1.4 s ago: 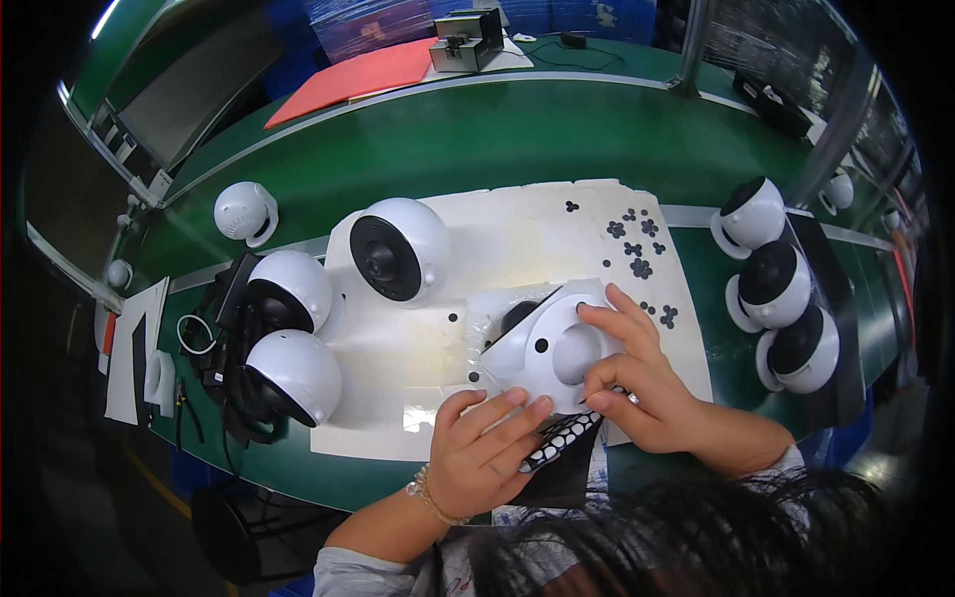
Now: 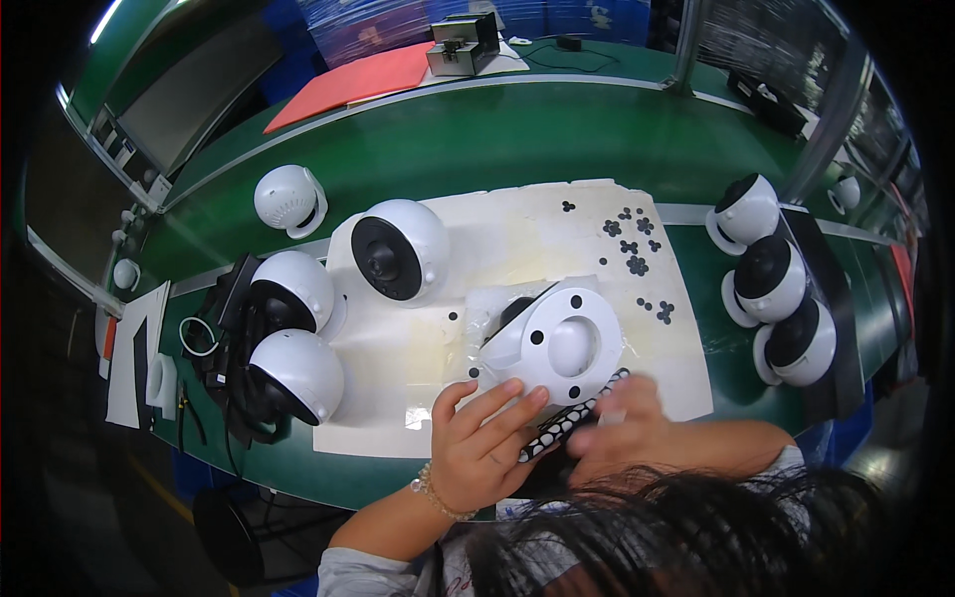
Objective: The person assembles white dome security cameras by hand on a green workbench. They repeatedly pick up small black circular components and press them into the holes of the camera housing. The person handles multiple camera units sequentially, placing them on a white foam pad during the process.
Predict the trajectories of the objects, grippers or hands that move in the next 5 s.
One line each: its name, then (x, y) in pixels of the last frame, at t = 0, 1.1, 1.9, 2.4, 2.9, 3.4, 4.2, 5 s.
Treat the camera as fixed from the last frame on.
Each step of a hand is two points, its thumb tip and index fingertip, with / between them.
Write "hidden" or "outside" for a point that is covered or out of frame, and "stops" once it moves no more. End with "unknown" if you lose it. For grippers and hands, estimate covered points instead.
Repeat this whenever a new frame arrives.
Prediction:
white dome security camera: (552, 343) (552, 343) (566, 312) (633, 132) (763, 141) stops
white dome security camera: (289, 200) (289, 200) (289, 200) (289, 200) (416, 140) (538, 269) (550, 331) (550, 331)
sheet of black adhesive dots: (570, 424) (567, 424) (568, 424) (601, 416) (597, 410) (608, 430) (538, 426) (544, 424)
left hand: (534, 442)/(526, 433) (540, 442)/(523, 441) (537, 447)/(525, 434) (536, 471)/(557, 434) (532, 459)/(572, 430) (526, 479)/(572, 447) (508, 427)/(500, 415) (512, 429)/(504, 419)
right hand: (578, 465)/(581, 462) (616, 363)/(617, 356) (633, 287)/(612, 277) (623, 184)/(626, 183) (449, 203)/(454, 186) (613, 212)/(595, 224) (596, 408)/(590, 384) (622, 400)/(631, 387)

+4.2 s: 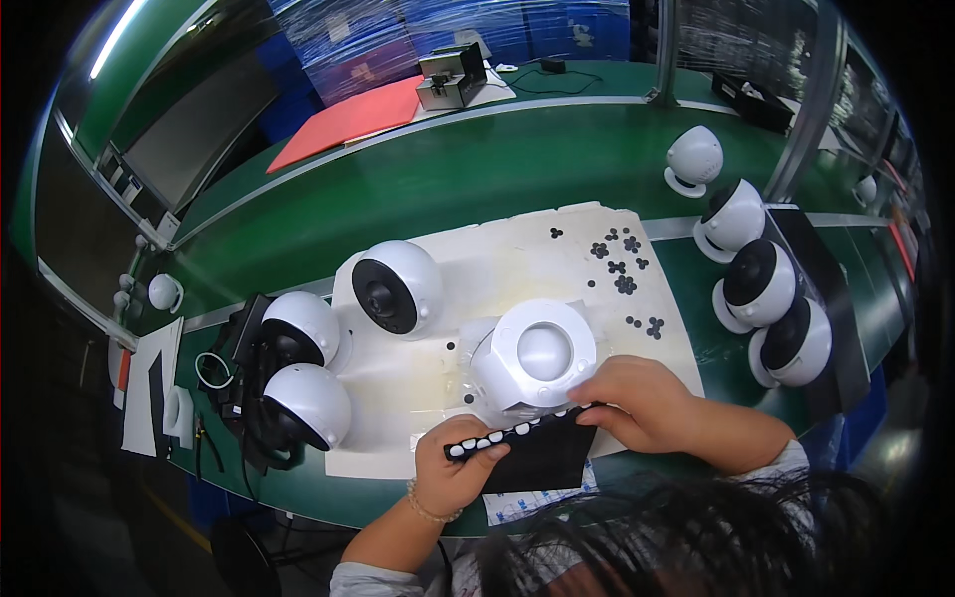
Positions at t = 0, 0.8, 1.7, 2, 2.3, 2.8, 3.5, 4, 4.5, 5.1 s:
white dome security camera: (533, 355) (533, 355) (531, 362) (529, 360) (525, 356) (505, 366) (513, 364) (514, 366) (526, 364) (535, 359)
sheet of black adhesive dots: (530, 443) (534, 441) (556, 444) (555, 445) (555, 443) (549, 451) (547, 450) (542, 454) (541, 454) (552, 445)
left hand: (504, 446)/(496, 435) (507, 447)/(499, 439) (519, 481)/(528, 445) (517, 483)/(527, 444) (517, 482)/(527, 443) (516, 475)/(530, 442) (508, 469)/(530, 439) (508, 462)/(529, 439) (528, 460)/(524, 443) (519, 459)/(520, 440)
right hand: (584, 424)/(575, 402) (604, 415)/(607, 403) (569, 325)/(564, 246) (570, 328)/(563, 254) (575, 330)/(564, 283) (532, 358)/(509, 286) (568, 383)/(566, 364) (565, 412)/(568, 406) (578, 443)/(571, 423) (600, 380)/(597, 372)

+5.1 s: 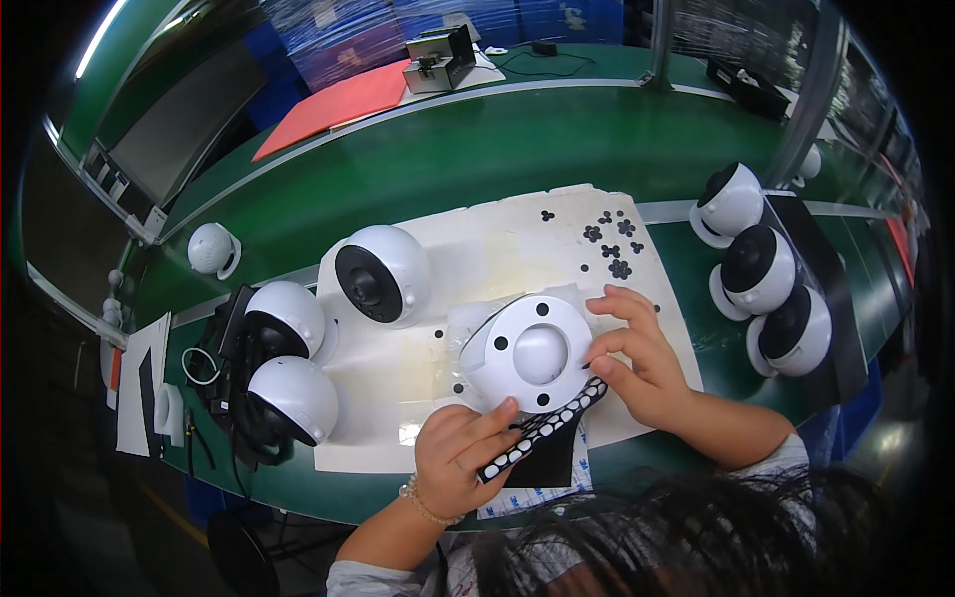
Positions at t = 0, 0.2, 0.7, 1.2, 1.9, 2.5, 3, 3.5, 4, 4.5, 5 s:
white dome security camera: (525, 354) (525, 352) (528, 353) (524, 352) (614, 140) (725, 137) stops
white dome security camera: (382, 273) (382, 273) (382, 273) (382, 273) (382, 273) (373, 246) (522, 346) (524, 354) stops
sheet of black adhesive dots: (545, 437) (544, 437) (545, 439) (543, 435) (582, 436) (574, 442) (536, 456) (526, 436) (522, 435) (525, 443) (504, 460)
left hand: (512, 452)/(512, 433) (510, 451)/(514, 433) (509, 451)/(515, 433) (506, 453)/(515, 434) (522, 474)/(543, 456) (520, 480)/(553, 456) (510, 476)/(518, 441) (496, 444)/(488, 426) (496, 447)/(478, 433) (504, 451)/(497, 438) (508, 452)/(508, 436)
right hand: (594, 370)/(591, 362) (593, 371)/(588, 362) (589, 379)/(588, 363) (575, 358)/(556, 350) (586, 195)/(595, 190) (413, 288)/(395, 277) (557, 301)/(543, 288) (587, 411)/(586, 357) (598, 410)/(588, 390) (576, 427)/(549, 393) (543, 449)/(510, 408)

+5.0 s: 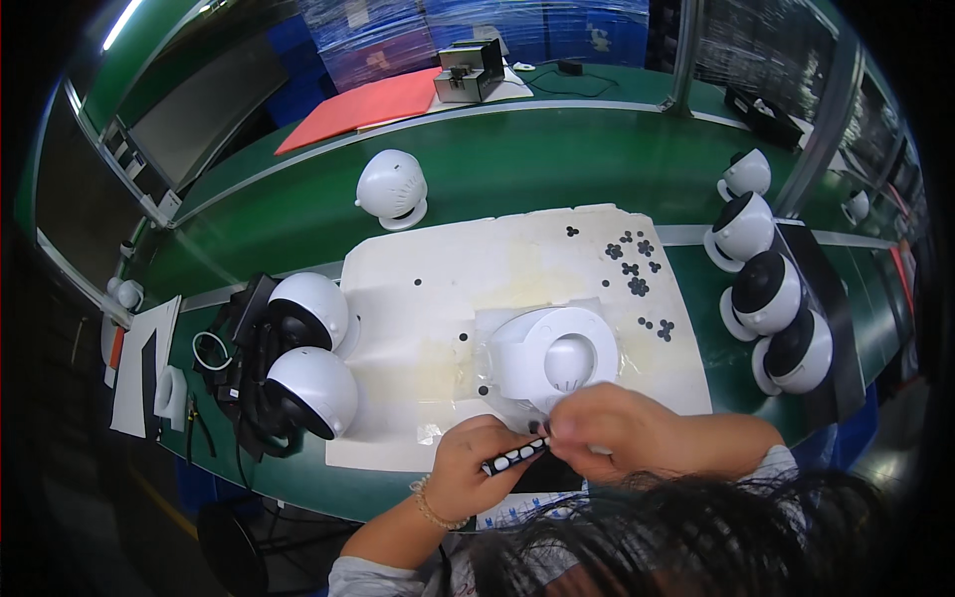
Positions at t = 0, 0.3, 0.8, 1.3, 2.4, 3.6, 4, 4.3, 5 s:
sheet of black adhesive dots: (530, 458) (565, 445) (555, 450) (553, 452) (547, 453) (546, 455) (544, 457) (555, 445) (554, 449)
left hand: (528, 453)/(530, 437) (527, 473)/(538, 443) (514, 475)/(525, 447) (515, 470)/(524, 447) (520, 460)/(534, 436) (533, 451)/(531, 433) stops
right hand: (570, 446)/(551, 402) (607, 334)/(617, 246) (609, 335)/(616, 246) (608, 338)/(612, 261) (562, 343)/(540, 277) (567, 410)/(568, 399) (570, 441)/(568, 422) (598, 421)/(595, 418) (602, 400)/(601, 385)

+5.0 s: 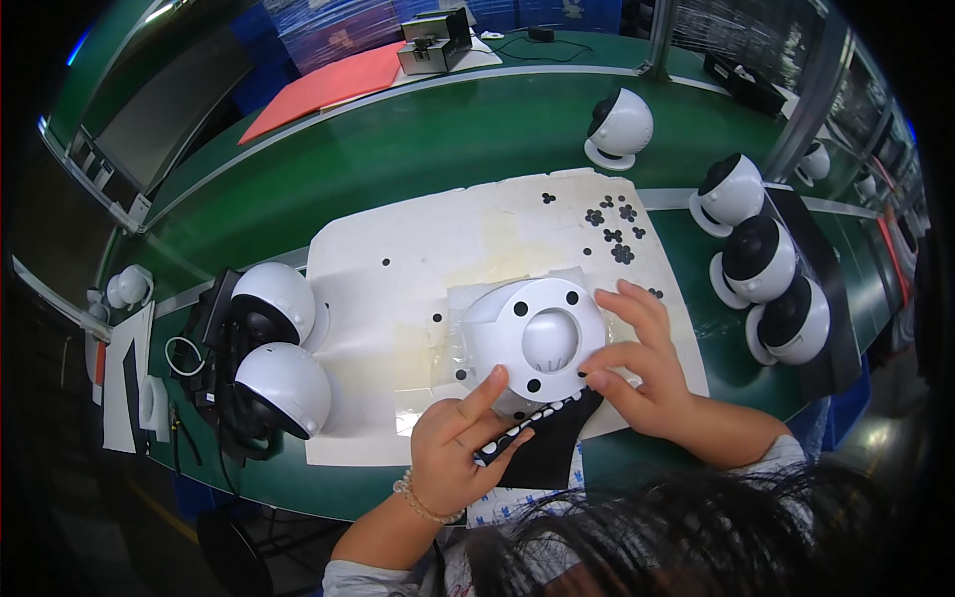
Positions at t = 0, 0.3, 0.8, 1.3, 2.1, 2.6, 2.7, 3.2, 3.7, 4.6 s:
white dome security camera: (534, 336) (535, 337) (541, 109) (647, 117) stops
white dome security camera: (619, 127) (619, 127) (619, 127) (669, 118) (531, 340) (536, 331) (536, 331) (536, 331) (536, 331) (535, 344)
sheet of black adhesive dots: (542, 434) (543, 433) (558, 437) (570, 423) (539, 442) (529, 435) (526, 440) (518, 435) (515, 444) (543, 436)
left hand: (518, 434)/(510, 426) (518, 436)/(510, 428) (514, 461)/(525, 435) (517, 455)/(552, 410) (513, 452)/(517, 427) (501, 443)/(505, 420) (498, 443)/(503, 422) (490, 441)/(493, 422) (501, 437)/(505, 417) (501, 454)/(513, 433)
right hand: (591, 381)/(589, 364) (596, 362)/(595, 325) (541, 175)/(536, 162) (644, 161)/(657, 145) (560, 295)/(556, 260) (589, 421)/(581, 393) (592, 421)/(587, 402) (604, 405)/(595, 387) (571, 441)/(547, 443) (586, 303)/(578, 223)

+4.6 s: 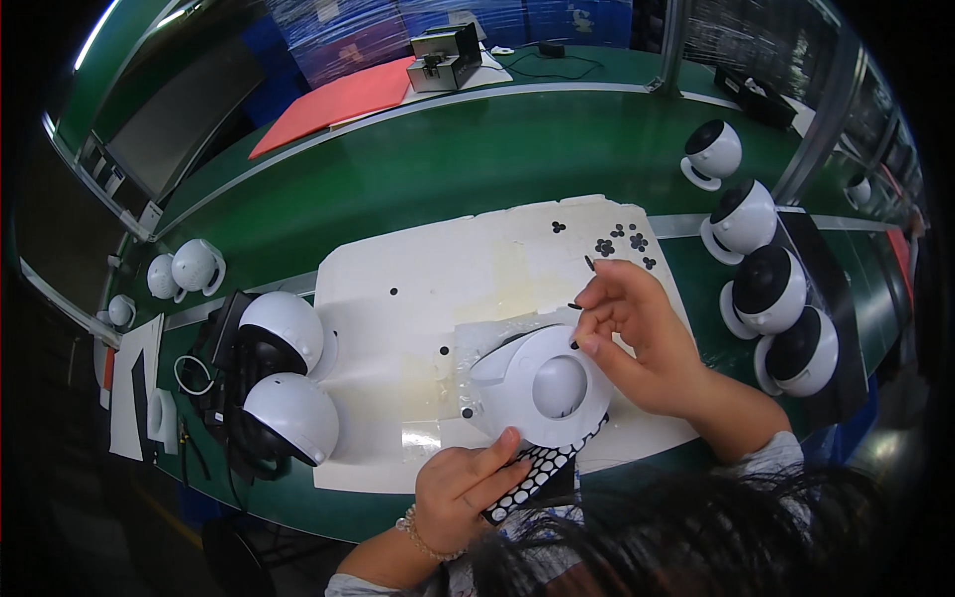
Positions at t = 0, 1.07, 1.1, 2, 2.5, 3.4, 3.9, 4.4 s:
white dome security camera: (540, 385) (525, 393) (525, 393) (529, 381) (541, 377) (543, 379) (543, 380) (577, 300)
left hand: (505, 484)/(517, 465) (514, 484)/(528, 460) (515, 484)/(528, 460) (521, 474)/(521, 458) (527, 475)/(521, 463) (525, 473)/(516, 465) (526, 473)/(515, 464) (531, 490)/(524, 473)
right hand: (592, 346)/(587, 267) (547, 372)/(526, 323) (546, 374)/(523, 329) (567, 428)/(564, 424) (575, 460)/(569, 439) (603, 406)/(600, 398) (607, 413)/(606, 398) (644, 255)/(620, 256)

